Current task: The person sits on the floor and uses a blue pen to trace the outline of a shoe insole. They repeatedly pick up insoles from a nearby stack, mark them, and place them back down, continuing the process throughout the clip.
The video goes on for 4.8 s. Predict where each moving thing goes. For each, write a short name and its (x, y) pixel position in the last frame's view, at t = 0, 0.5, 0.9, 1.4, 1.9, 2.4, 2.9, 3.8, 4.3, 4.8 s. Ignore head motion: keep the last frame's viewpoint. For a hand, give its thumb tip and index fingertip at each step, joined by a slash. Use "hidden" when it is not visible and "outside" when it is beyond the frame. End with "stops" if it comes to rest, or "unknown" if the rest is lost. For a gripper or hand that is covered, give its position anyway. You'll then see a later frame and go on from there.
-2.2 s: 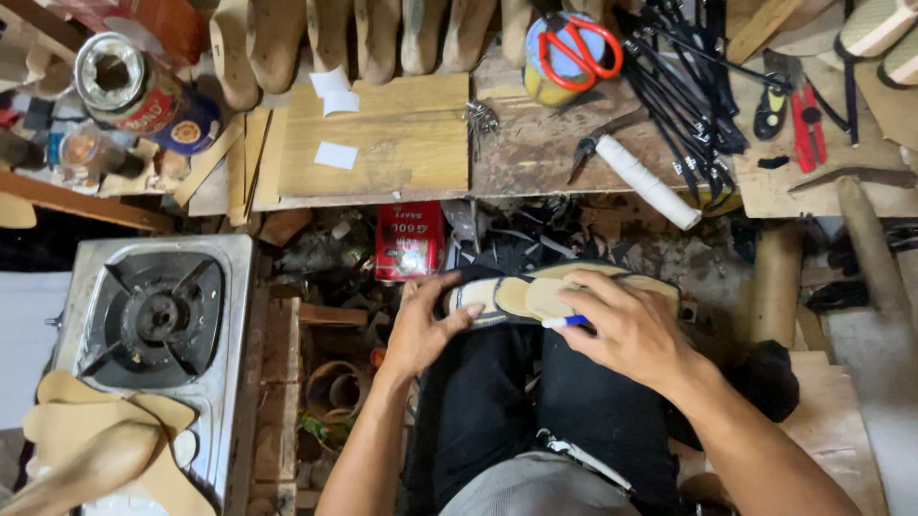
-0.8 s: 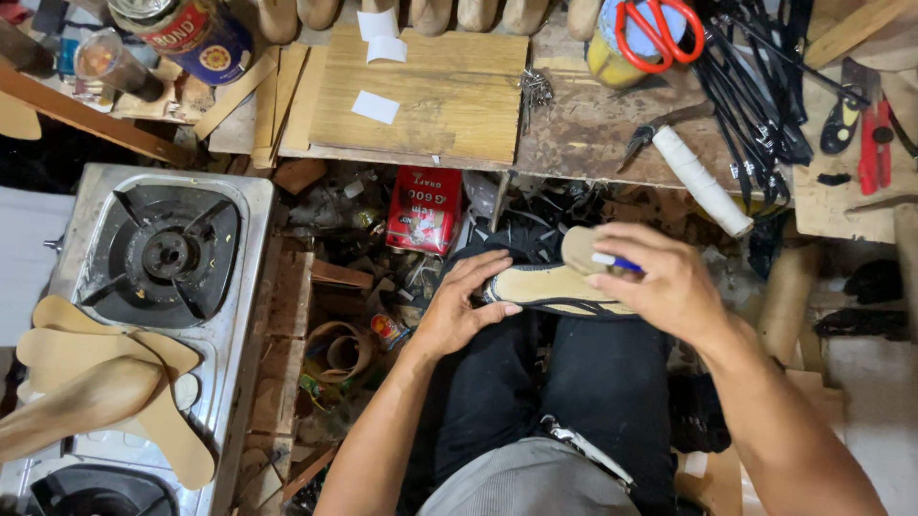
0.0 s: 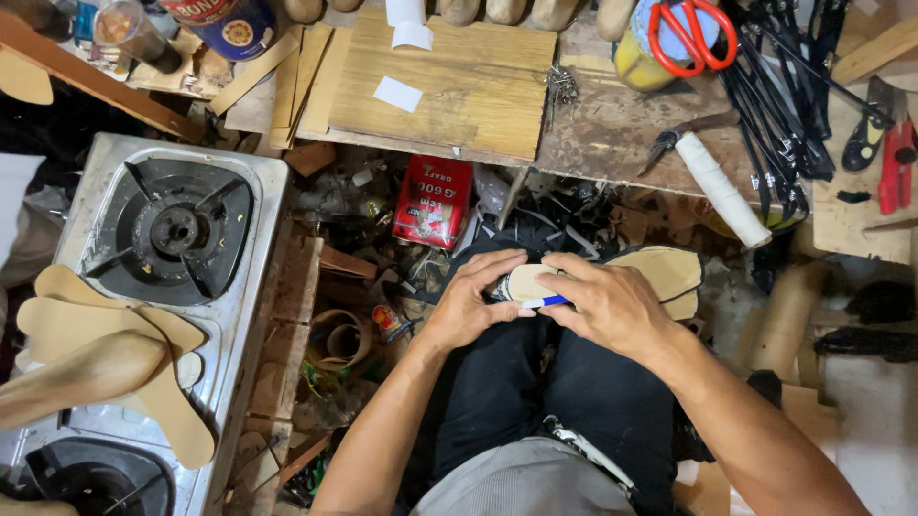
blue pen with white end: (545, 301) (544, 304) (693, 278) (600, 309) (595, 310) (613, 328) (624, 346) (604, 341) stops
notched beige heel template: (531, 282) (531, 287) (531, 284) (533, 285) (533, 284) (534, 284) (535, 280) (425, 118) (534, 283) (529, 282)
tan insole with black edge: (631, 275) (631, 276) (597, 279) (615, 274) (614, 274) (610, 276) (609, 274) (482, 81) (474, 87) (474, 87)
left hand: (525, 317)/(524, 259) (528, 316)/(535, 269) (526, 314)/(529, 275) (525, 317)/(530, 275) (526, 315)/(530, 275) (527, 315)/(532, 275) (528, 310)/(534, 277) (431, 138)/(410, 107) (531, 313)/(524, 245) (525, 312)/(518, 245)
right hand: (549, 315)/(545, 281) (552, 315)/(545, 283) (667, 261)/(633, 257) (576, 299)/(577, 286) (571, 301)/(575, 287) (587, 319)/(588, 303) (608, 333)/(603, 313) (594, 344)/(590, 316) stops

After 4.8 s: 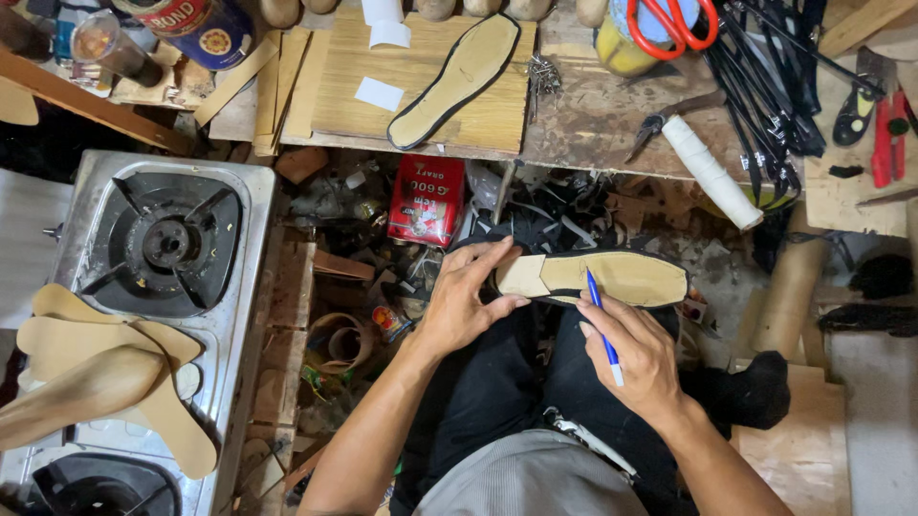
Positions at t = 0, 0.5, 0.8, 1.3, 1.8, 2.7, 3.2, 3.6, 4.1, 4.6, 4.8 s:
blue pen with white end: (602, 325) (603, 327) (613, 329) (584, 297) (578, 313) (588, 333) (588, 334) (593, 324) stops
notched beige heel template: (522, 275) (522, 278) (523, 279) (525, 280) (524, 280) (505, 250) (420, 118) (520, 280) stops
tan insole with black edge: (590, 277) (590, 278) (590, 277) (591, 277) (592, 276) (576, 235) (465, 67) (458, 80) stops
left hand: (520, 306)/(508, 239) (519, 308)/(514, 252) (520, 308)/(517, 270) (520, 310)/(518, 272) (520, 309)/(520, 271) (501, 276)/(494, 244) (426, 138)/(397, 101) (519, 310)/(511, 246) (512, 311)/(501, 246) (511, 310)/(501, 252) unknown
right hand: (587, 328)/(584, 300) (589, 328)/(586, 299) (587, 319)/(589, 294) (564, 288)/(564, 273) (557, 308)/(555, 289) (582, 333)/(572, 306) (584, 335)/(573, 307) (587, 328)/(577, 298) (587, 324)/(579, 295) (586, 323)/(579, 294) (583, 316)/(581, 289)

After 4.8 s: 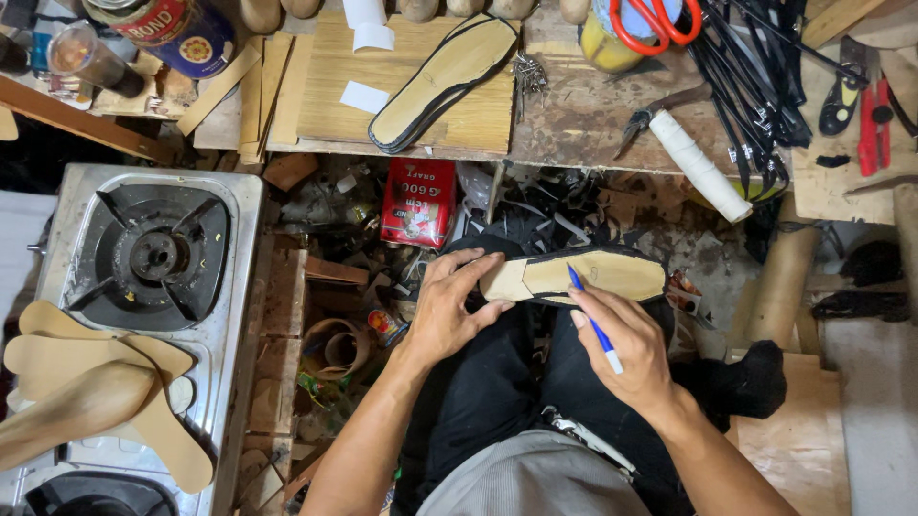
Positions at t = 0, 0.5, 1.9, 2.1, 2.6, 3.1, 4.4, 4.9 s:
blue pen with white end: (594, 318) (567, 297) (584, 338) (583, 339) (584, 334) (591, 315) (588, 306) (565, 305)
notched beige heel template: (507, 280) (508, 280) (508, 279) (504, 270) (397, 105) (496, 276) stops
tan insole with black edge: (571, 275) (574, 271) (574, 274) (572, 266) (451, 65) (443, 75) stops
right hand: (577, 314)/(574, 288) (547, 290)/(546, 275) (568, 337)/(563, 314) (571, 343)/(562, 313) (571, 336)/(564, 309) (578, 317)/(571, 287) (576, 306)/(571, 278) (545, 300)/(543, 281)

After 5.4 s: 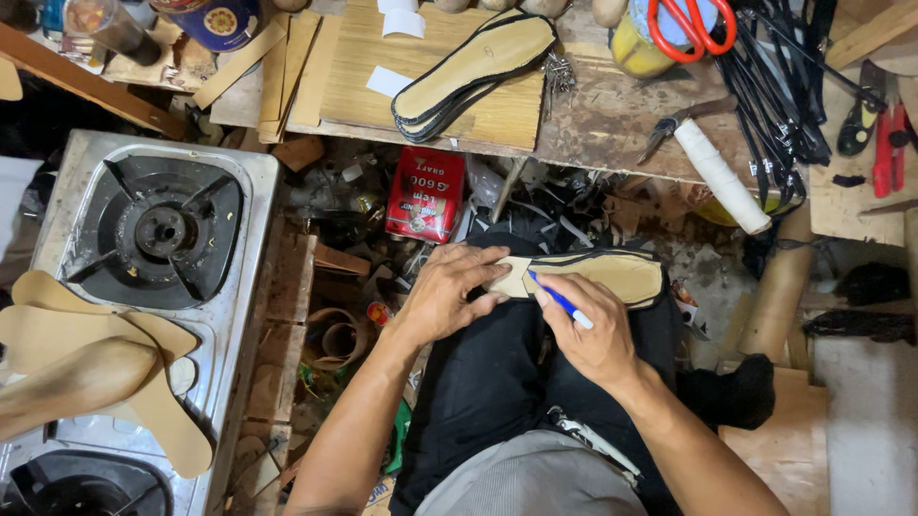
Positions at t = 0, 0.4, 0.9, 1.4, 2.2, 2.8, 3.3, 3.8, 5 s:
blue pen with white end: (559, 300) (567, 327) (569, 359) (544, 357) (528, 341) (582, 332) (606, 280) (608, 280) (621, 308)
notched beige heel template: (509, 277) (508, 277) (512, 276) (513, 270) (442, 111) (513, 264) (510, 283) stops
tan insole with black edge: (581, 275) (575, 278) (577, 278) (581, 273) (507, 59) (470, 63) stops
tan insole with black edge: hidden hidden hidden hidden (563, 270) (574, 265) (567, 292) stops
left hand: (499, 303)/(505, 269) (499, 303)/(505, 271) (497, 301)/(508, 274) (496, 294)/(508, 263) (440, 145)/(425, 119) (506, 290)/(505, 259) (506, 311)/(508, 256) (505, 314)/(502, 250) (501, 315)/(500, 278)
right hand: (542, 295)/(540, 276) (551, 326)/(547, 307) (558, 362)/(547, 334) (535, 363)/(515, 339) (518, 348)/(500, 325) (567, 329)/(550, 312) (588, 337)/(585, 265) (587, 334)/(587, 265) (592, 302)/(598, 267)

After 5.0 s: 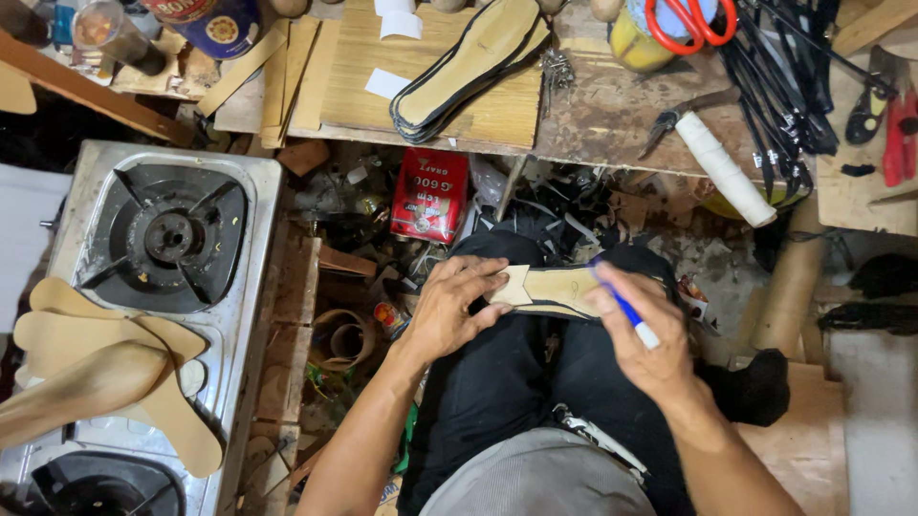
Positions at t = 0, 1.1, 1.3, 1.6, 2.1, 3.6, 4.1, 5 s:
blue pen with white end: (624, 304) (560, 316) (567, 328) (554, 357) (535, 364) (583, 313) stops
tan insole with black edge: (565, 288) (582, 288) (580, 289) (577, 290) (577, 282) (474, 59) stops
left hand: (505, 313)/(503, 277) (506, 314)/(505, 277) (507, 313)/(504, 278) (504, 311)/(506, 286) (499, 302)/(503, 276) (510, 315)/(503, 255) (509, 315)/(498, 248) (505, 315)/(498, 263)
right hand: (595, 299)/(600, 264) (542, 314)/(542, 299) (551, 329)/(549, 313) (547, 365)/(530, 339) (540, 377)/(512, 356) (575, 316)/(567, 291) stops

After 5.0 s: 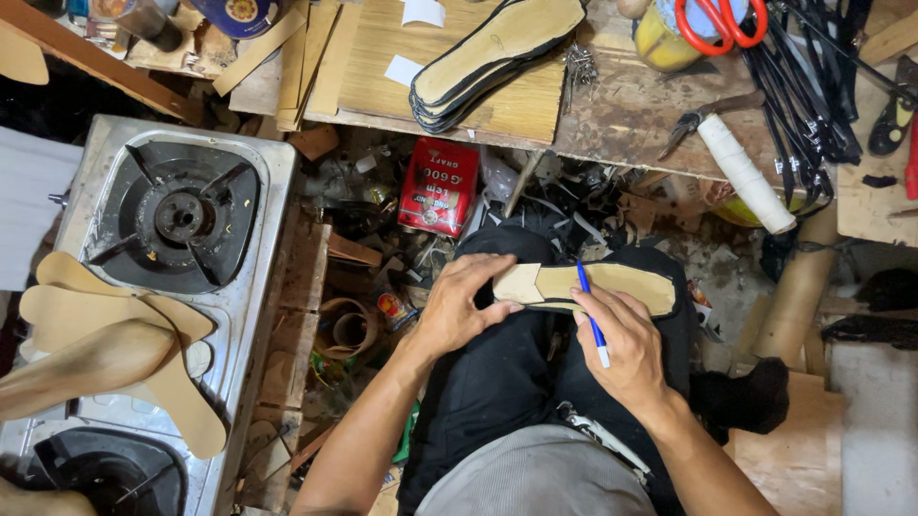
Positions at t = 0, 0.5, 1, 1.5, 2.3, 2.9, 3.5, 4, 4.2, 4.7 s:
blue pen with white end: (592, 312) (588, 307) (568, 314) (577, 350) (555, 350) (593, 328) (594, 319) stops
notched beige heel template: (518, 284) (519, 285) (520, 285) (522, 283) (454, 78) (519, 270) (520, 290) stops
tan insole with black edge: (587, 285) (590, 288) (591, 288) (586, 288) (529, 34) (497, 41) stops
left hand: (514, 311)/(509, 259) (513, 313)/(513, 277) (513, 314)/(514, 278) (512, 310)/(514, 280) (458, 108)/(438, 79) (512, 294)/(509, 235) (517, 317)/(509, 244) (515, 316)/(511, 250) (514, 315)/(513, 256) (509, 316)/(519, 284)
right hand: (580, 315)/(578, 290) (569, 299)/(569, 284) (550, 306)/(549, 292) (561, 352)/(557, 330) (546, 356)/(534, 333) (574, 329)/(572, 304) (578, 316)/(577, 294) (576, 316)/(574, 294) (576, 315)/(575, 294) (571, 311)/(572, 292)

